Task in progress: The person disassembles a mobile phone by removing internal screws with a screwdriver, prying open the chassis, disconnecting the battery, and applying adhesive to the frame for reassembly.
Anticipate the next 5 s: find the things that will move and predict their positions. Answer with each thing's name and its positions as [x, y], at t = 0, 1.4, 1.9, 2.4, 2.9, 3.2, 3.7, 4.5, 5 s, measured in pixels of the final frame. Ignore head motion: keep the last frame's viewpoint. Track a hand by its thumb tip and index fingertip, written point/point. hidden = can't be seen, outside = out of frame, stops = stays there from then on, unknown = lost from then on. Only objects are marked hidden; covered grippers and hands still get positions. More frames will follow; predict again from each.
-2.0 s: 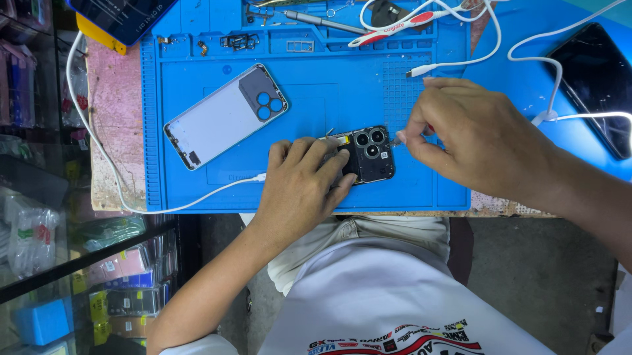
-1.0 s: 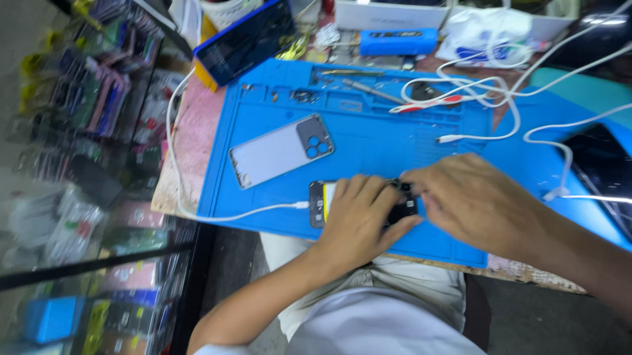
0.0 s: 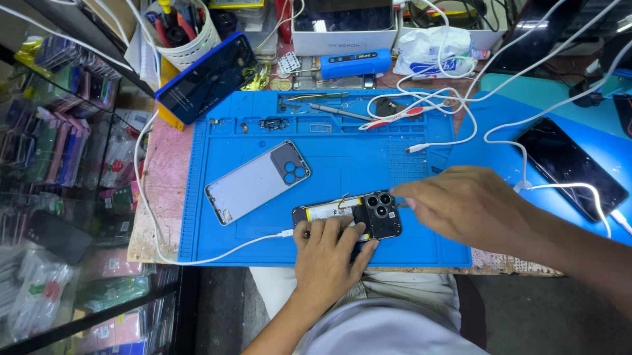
silver screwdriver with red cap: [407, 204] [441, 195] [401, 224] [383, 225] [383, 226] [383, 226] [383, 226] [377, 229] [405, 219]
left hand: [374, 245]/[360, 226] [328, 140]/[323, 139] [356, 251]/[357, 228] [354, 252]/[355, 228] [374, 245]/[372, 225] [384, 241]/[371, 231] [369, 248]/[351, 218] [369, 244]/[344, 209] [366, 244]/[352, 216]
right hand: [414, 210]/[400, 192] [438, 204]/[446, 191] [403, 230]/[416, 226] [386, 236]/[395, 229] [376, 243]/[361, 218] [376, 242]/[357, 218] [378, 236]/[366, 208] [384, 236]/[373, 216] [407, 234]/[412, 217]

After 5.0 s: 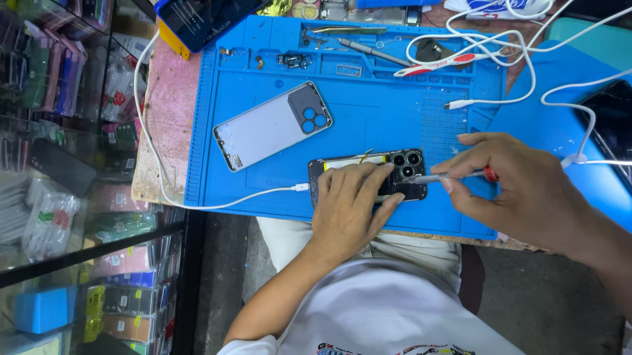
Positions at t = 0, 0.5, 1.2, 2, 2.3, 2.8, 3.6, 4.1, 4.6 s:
opened phone with exposed battery: [367, 180] [370, 180] [376, 172] [377, 172] [364, 177] stops
silver screwdriver with red cap: [449, 177] [461, 176] [467, 174] [453, 179] [455, 180] [458, 183] [453, 186] [458, 182] [445, 185]
left hand: [399, 200]/[389, 168] [401, 192]/[400, 178] [388, 166]/[387, 153] [389, 185]/[385, 169] [431, 201]/[429, 180] [422, 223]/[418, 211] outside [390, 201]/[384, 175] [392, 202]/[382, 178]
right hand: [449, 194]/[458, 176] [462, 188]/[478, 164] [460, 183]/[485, 182] [445, 191]/[463, 179] [437, 194]/[423, 166] [443, 191]/[439, 163] [441, 192]/[438, 155] [450, 186]/[440, 161] [445, 194]/[438, 170]

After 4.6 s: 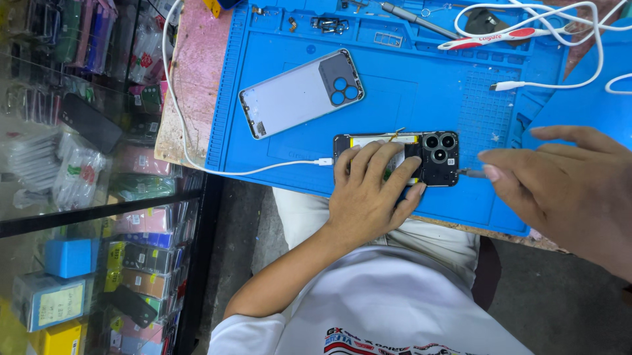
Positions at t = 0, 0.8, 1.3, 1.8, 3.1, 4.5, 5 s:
opened phone with exposed battery: [396, 160] [395, 161] [397, 162] [402, 156] [402, 154] [390, 153] [379, 153]
silver screwdriver with red cap: [484, 175] [509, 179] [531, 166] [513, 171] [491, 172] hidden hidden
left hand: [421, 189]/[413, 161] [445, 180]/[444, 156] [421, 143]/[423, 136] [433, 166]/[438, 153] [407, 185]/[416, 109] [443, 189]/[428, 170] [441, 201]/[421, 173]
right hand: [483, 184]/[478, 158] [506, 192]/[523, 177] [526, 179]/[545, 165] [510, 186]/[523, 173] [474, 177]/[490, 177] [442, 192]/[442, 170] [450, 187]/[441, 157]

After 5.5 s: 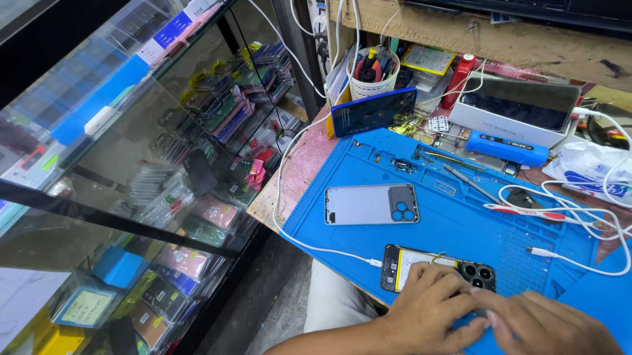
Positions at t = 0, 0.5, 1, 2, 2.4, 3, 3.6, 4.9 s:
opened phone with exposed battery: [437, 275] [438, 279] [437, 278] [460, 281] stops
silver screwdriver with red cap: hidden [493, 317] [513, 319] [566, 324] [581, 332] [563, 330] [553, 331] [545, 321]
left hand: [480, 327]/[473, 310] [481, 327]/[474, 309] [478, 322]/[473, 307] [492, 310]/[494, 293] [461, 202]/[470, 194] [471, 315]/[486, 305] [485, 323]/[498, 308] [490, 312]/[490, 293]
right hand: [498, 320]/[487, 289] [497, 328]/[494, 301] [497, 321]/[493, 299] [562, 334]/[589, 322] [568, 339]/[587, 337] [549, 338]/[562, 341] [531, 335]/[543, 327] [551, 342]/[545, 317]

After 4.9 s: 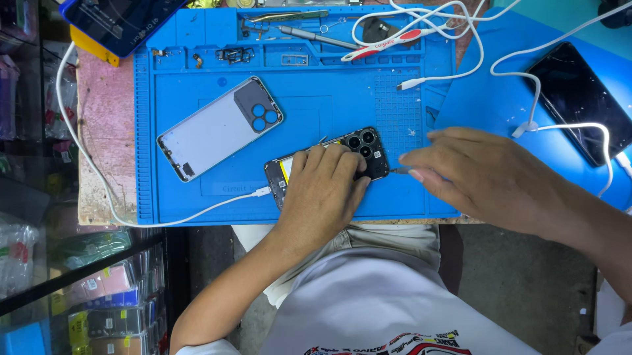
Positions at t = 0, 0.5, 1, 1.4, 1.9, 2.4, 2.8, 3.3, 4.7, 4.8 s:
silver screwdriver with red cap: [407, 171] [433, 169] [393, 99] [371, 117] stops
black motherboard cover with camera rings: [367, 154] [367, 154] [367, 154] [366, 157] [353, 126] [338, 92] [281, 42] [277, 35] stops
left hand: [367, 183]/[360, 165] [380, 178]/[381, 167] [307, 115]/[310, 91] [330, 203]/[310, 157] [326, 198]/[308, 166] [323, 99]/[317, 67] [280, 37]/[267, 0] [271, 170]/[260, 134] [266, 59]/[259, 28] [267, 86]/[256, 49]
right hand: [421, 183]/[411, 161] [437, 186]/[441, 171] [401, 112]/[413, 101] [347, 185]/[359, 157] [366, 155]/[375, 153] [361, 84]/[366, 73] [355, 144]/[358, 133] [347, 147]/[354, 141] [372, 106]/[371, 92] [365, 113]/[369, 87]

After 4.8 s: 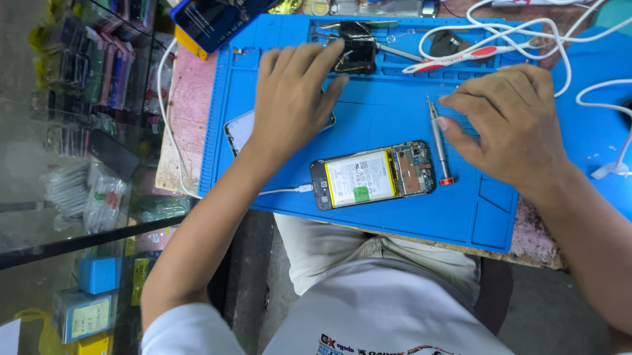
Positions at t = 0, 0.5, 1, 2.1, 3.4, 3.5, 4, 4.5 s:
opened phone with exposed battery: [373, 176] [376, 171] [383, 175] [445, 42] [438, 36] [439, 36] [417, 77] [400, 91]
white charging cable: [183, 173] [178, 166] [170, 175] hidden hidden hidden hidden hidden
left hand: [342, 85]/[340, 49] [307, 192]/[306, 174] [286, 226]/[282, 206] [434, 65]/[441, 47] [420, 78]/[431, 33] [421, 81]/[432, 32] [424, 90]/[431, 65] [381, 55]/[441, 74]
right hand: [438, 125]/[448, 99] [405, 218]/[401, 123] [407, 203]/[402, 132] [486, 58]/[535, 5] [453, 79]/[475, 31] [458, 73]/[476, 36] [469, 74]/[466, 69] [438, 102]/[433, 103]

